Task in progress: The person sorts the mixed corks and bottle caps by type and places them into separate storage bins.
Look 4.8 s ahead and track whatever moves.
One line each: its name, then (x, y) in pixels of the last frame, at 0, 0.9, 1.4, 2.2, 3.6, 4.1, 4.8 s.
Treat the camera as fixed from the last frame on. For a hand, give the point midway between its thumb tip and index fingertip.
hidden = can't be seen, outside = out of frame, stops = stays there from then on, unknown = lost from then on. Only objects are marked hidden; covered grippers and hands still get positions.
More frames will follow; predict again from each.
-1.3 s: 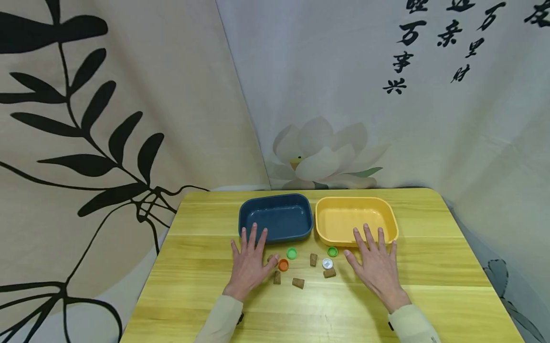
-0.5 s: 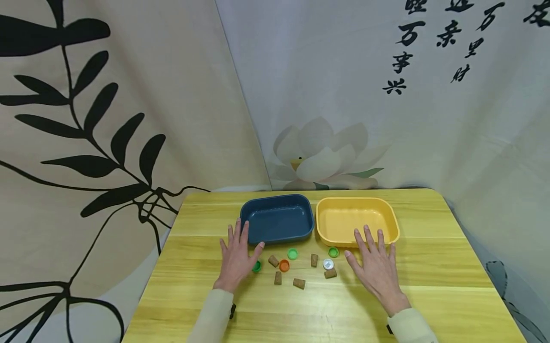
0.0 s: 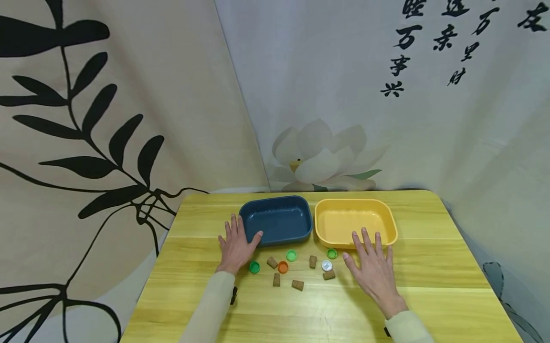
brown cork: (297, 285) (297, 285) (297, 285) hidden (293, 235) (290, 230) (287, 238)

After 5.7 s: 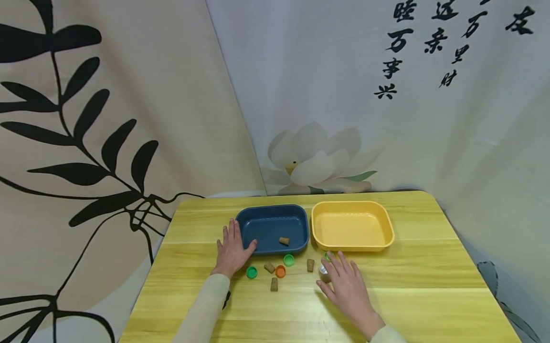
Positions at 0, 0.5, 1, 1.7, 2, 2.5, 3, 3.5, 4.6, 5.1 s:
brown cork: (326, 279) (326, 279) (326, 281) (322, 274) (318, 264) (302, 244) (296, 232) hidden (301, 231) (301, 231)
right hand: (315, 270) (318, 279) (323, 283) (319, 274) (313, 265) (298, 245) (292, 233) (288, 234) (308, 244) (301, 262)

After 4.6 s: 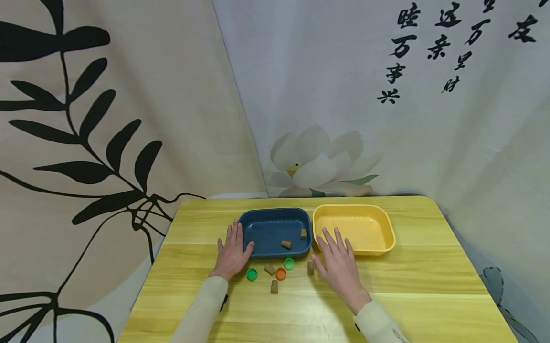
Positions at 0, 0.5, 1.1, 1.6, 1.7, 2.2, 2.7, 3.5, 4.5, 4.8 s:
brown cork: (310, 269) (310, 269) (309, 269) (309, 269) (309, 269) (307, 273) (303, 264) (295, 239) (296, 249) (296, 249)
right hand: (309, 247) (302, 265) (301, 269) (304, 268) (307, 268) (302, 274) (298, 264) (289, 242) (327, 241) (350, 241)

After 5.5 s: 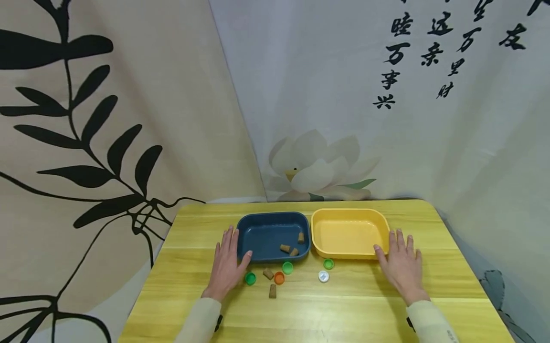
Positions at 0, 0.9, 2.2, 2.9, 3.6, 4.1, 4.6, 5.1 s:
dark green bottle cap: (250, 279) (250, 279) (250, 283) (279, 267) (327, 246) (333, 238) (334, 247) (334, 247)
left hand: (239, 240) (239, 271) (248, 282) (278, 266) (325, 245) (330, 237) (329, 232) (317, 240)

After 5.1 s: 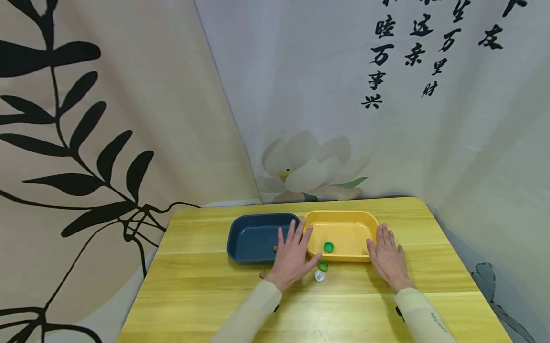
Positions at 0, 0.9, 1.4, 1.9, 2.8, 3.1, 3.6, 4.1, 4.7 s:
orange bottle cap: (275, 280) (275, 280) (275, 280) (277, 280) (280, 290) (279, 289) (284, 289) (296, 272) (315, 244)
left hand: (311, 240) (268, 254) (271, 276) (276, 284) (282, 290) (278, 289) (282, 287) (294, 272) (311, 244)

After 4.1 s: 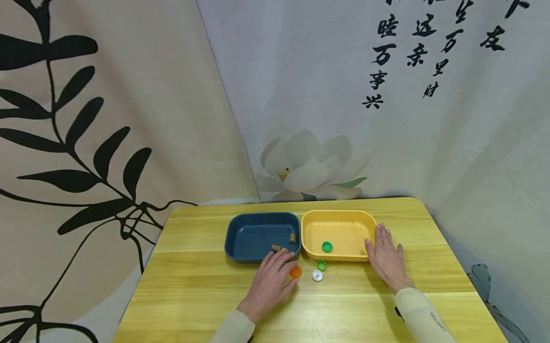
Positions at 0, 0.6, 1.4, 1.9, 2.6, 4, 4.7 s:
orange bottle cap: (295, 272) (314, 244) (315, 237) (317, 245) stops
left hand: (292, 272) (310, 244) (312, 236) (311, 232) (284, 255) (283, 282) (290, 282)

